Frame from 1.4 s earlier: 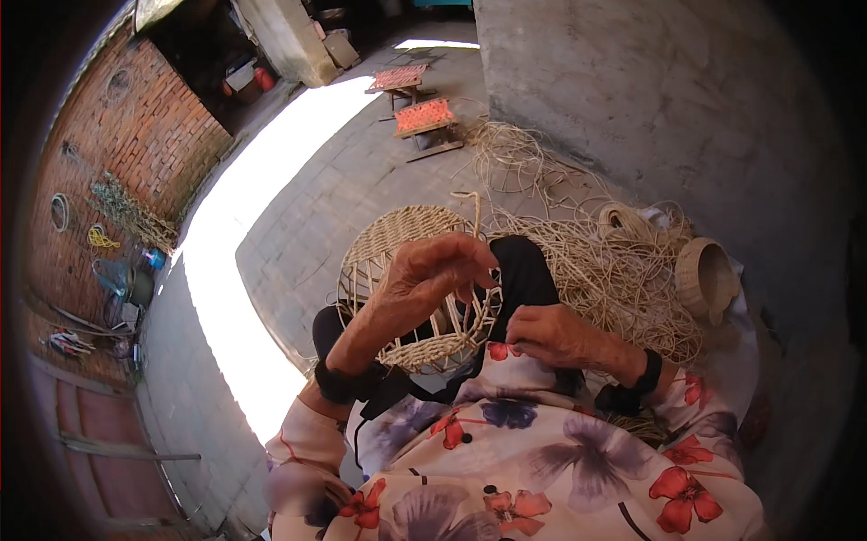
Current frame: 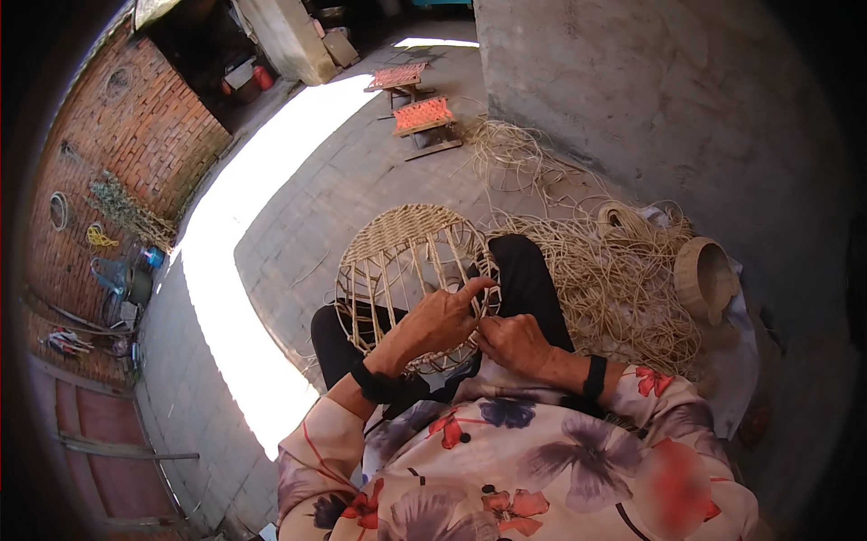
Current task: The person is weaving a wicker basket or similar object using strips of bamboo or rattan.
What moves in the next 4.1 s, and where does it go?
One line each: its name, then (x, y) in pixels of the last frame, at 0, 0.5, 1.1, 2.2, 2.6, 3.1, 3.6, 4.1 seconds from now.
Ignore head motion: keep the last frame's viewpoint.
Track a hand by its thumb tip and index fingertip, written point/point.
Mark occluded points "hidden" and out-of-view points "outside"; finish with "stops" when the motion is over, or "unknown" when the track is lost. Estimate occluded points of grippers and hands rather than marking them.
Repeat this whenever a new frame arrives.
long tan weaving cord: (478, 314) (478, 309) (365, 245) (444, 301) (447, 288) (399, 289) (411, 285) (390, 320)
left hand: (468, 321)/(486, 282) (468, 317)/(490, 280) (328, 259)/(338, 246) (440, 294)/(443, 247) (455, 293)/(449, 249) (380, 332)/(393, 321) (412, 295)/(410, 290) (386, 325)/(385, 309)
right hand: (478, 338)/(486, 331) (482, 338)/(492, 333) (477, 338)/(461, 323) (463, 361)/(466, 338) (467, 357)/(465, 336) (456, 346)/(441, 324) (439, 366)/(429, 339) (437, 367)/(425, 341)

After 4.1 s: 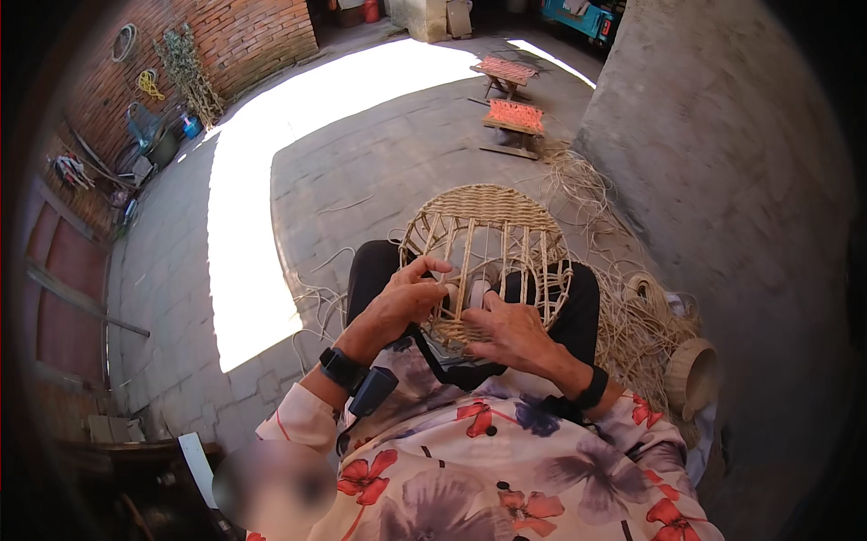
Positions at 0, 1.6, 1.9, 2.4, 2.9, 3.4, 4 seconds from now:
long tan weaving cord: (447, 288) (298, 338) (389, 310) (412, 318) (416, 291) (406, 284) (418, 295)
left hand: (442, 291)/(445, 275) (219, 274)/(216, 276) (403, 322)/(400, 305) (405, 319)/(402, 317) (413, 288)/(408, 285) (431, 338)/(435, 327) (424, 334)/(416, 336)
right hand: (470, 352)/(468, 322) (552, 318)/(549, 309) (514, 348)/(517, 324) (462, 331)/(448, 314) (444, 335)/(442, 321) (449, 332)/(450, 318) (447, 328)/(450, 310)

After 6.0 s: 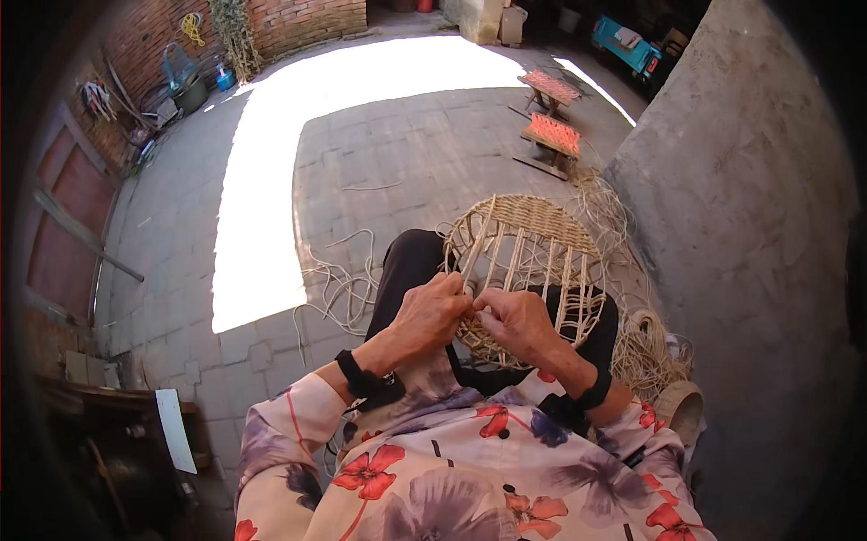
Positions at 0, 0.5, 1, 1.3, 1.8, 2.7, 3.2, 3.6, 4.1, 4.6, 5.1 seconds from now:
long tan weaving cord: (470, 273) (465, 283) (464, 294) (366, 259) (439, 210) (463, 268) (457, 283) (372, 260) (550, 248) (584, 193) (592, 188)
left hand: (462, 317)/(467, 314) (441, 320)/(458, 290) (449, 319)/(461, 296) (303, 219)/(324, 205) (321, 245)/(323, 247) (450, 323)/(465, 312) (460, 338)/(477, 303) (333, 228)/(354, 207) (455, 306)/(460, 300) (463, 324)/(465, 314) (462, 322)/(467, 311)
right hand: (477, 314)/(481, 309) (479, 322)/(474, 317) (483, 306)/(477, 303) (453, 308)/(460, 310) (512, 280)/(519, 286) (471, 329)/(475, 324) (475, 333)/(464, 331) (444, 315)/(446, 314) (598, 212)/(589, 220) (651, 154)/(637, 158) (686, 180)/(666, 190)

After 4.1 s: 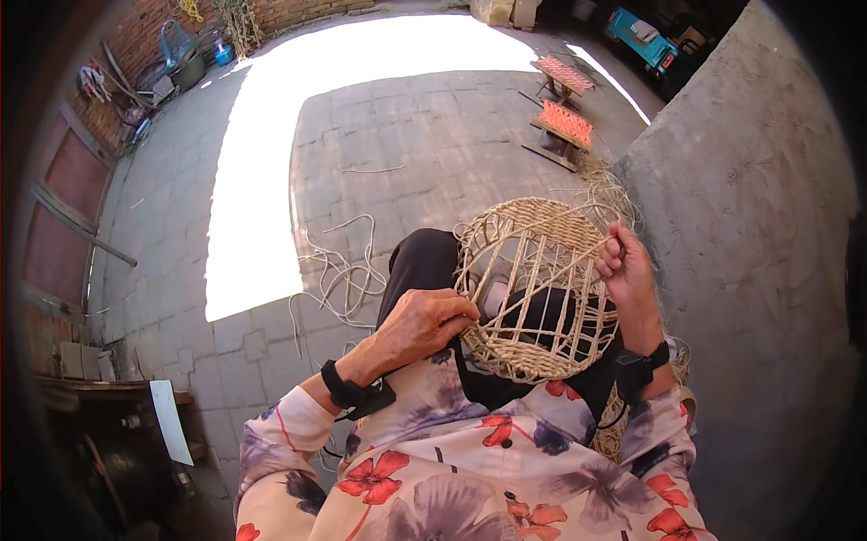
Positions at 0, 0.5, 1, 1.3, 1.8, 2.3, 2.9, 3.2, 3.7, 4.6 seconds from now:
long tan weaving cord: (569, 260) (615, 211) (631, 212) (643, 201) (588, 236) (558, 191) (544, 252) (551, 211) (457, 264) (517, 314)
left hand: (466, 317)/(472, 311) (474, 335)/(476, 325) (472, 333)/(478, 323) (472, 330)/(476, 321) (469, 329)/(467, 324) (473, 331)/(471, 325) (473, 330)/(477, 324) (472, 332)/(480, 326) (472, 333)/(483, 325) (485, 338)/(500, 325)
right hand: (619, 222)/(609, 229) (689, 177)/(675, 180) (737, 231)/(715, 236) (693, 366)/(705, 327) (611, 229)/(617, 230) (567, 238)/(568, 239) (522, 273)/(514, 285) (516, 262)/(509, 266) (501, 306)/(497, 294) (545, 338)/(541, 341)

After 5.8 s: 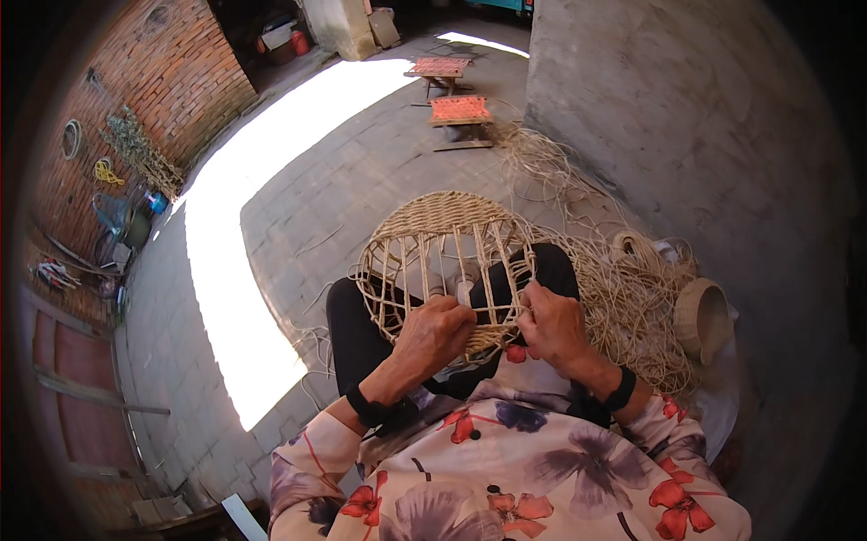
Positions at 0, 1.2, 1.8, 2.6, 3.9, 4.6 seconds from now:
long tan weaving cord: (496, 308) (511, 306) (553, 332) (554, 307) (451, 304) (455, 285)
left hand: (470, 325)/(466, 323) (495, 342)/(495, 327) (496, 332)/(488, 327) (492, 312)/(504, 279) (424, 294)/(422, 290) (434, 320)/(434, 312)
right hand: (526, 314)/(527, 304) (534, 317)/(515, 304) (617, 282)/(631, 267) (507, 332)/(508, 327) (518, 337)/(512, 323) (521, 339)/(522, 330)

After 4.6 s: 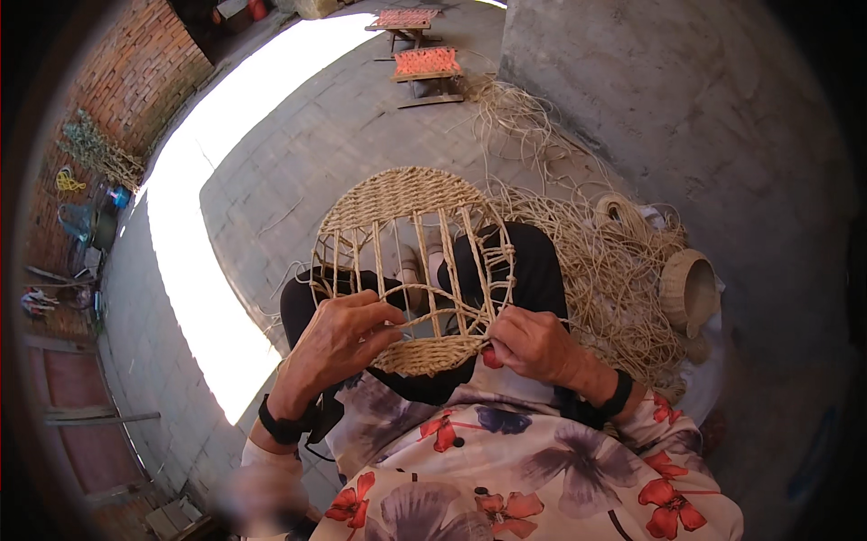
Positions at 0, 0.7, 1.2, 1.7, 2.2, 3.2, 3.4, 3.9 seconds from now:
long tan weaving cord: (420, 287) (424, 323) (421, 328) (395, 286) (390, 266) (362, 234) (415, 223) (432, 224)
left hand: (397, 334)/(396, 323) (374, 343)/(375, 335) (371, 342)/(369, 338) (343, 346)/(338, 337) (337, 340)/(333, 335) (350, 232)/(342, 231) (409, 217)/(410, 181) (446, 290)/(452, 235)
right hand: (499, 341)/(500, 334) (500, 342)/(498, 336) (494, 338)/(490, 327) (498, 338)/(495, 331) (501, 339)/(492, 334) (466, 357)/(453, 327) (455, 365)/(453, 329) (451, 362)/(456, 331)

